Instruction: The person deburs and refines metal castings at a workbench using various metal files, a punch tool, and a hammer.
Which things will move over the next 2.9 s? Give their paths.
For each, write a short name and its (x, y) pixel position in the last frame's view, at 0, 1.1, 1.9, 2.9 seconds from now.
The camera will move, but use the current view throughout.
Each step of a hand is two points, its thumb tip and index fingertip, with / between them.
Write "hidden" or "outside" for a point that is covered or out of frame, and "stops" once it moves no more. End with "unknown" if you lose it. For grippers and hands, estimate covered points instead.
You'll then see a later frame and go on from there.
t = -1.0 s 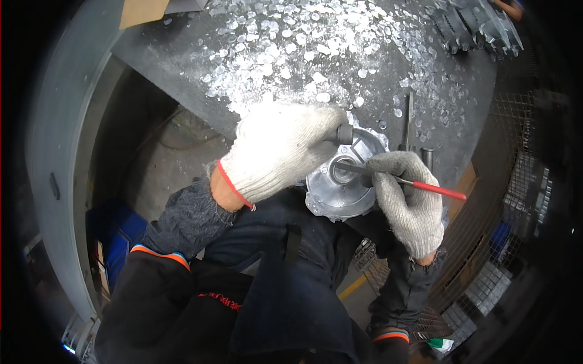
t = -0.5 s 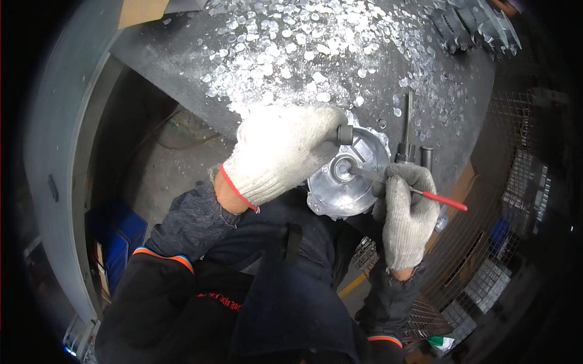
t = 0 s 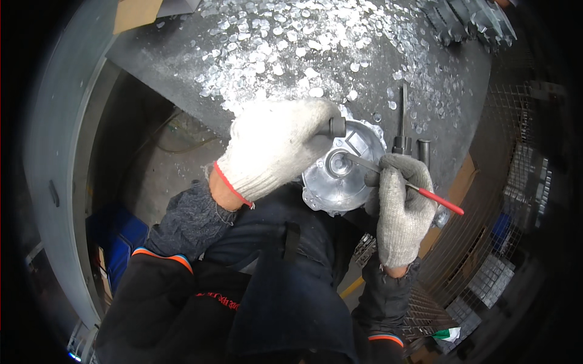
red-handled metal file: (405, 184) (399, 191) (419, 193) (401, 179)
right hand: (388, 171)/(385, 160) (379, 185)/(373, 174) (396, 186)/(392, 174) (384, 170)/(378, 158)

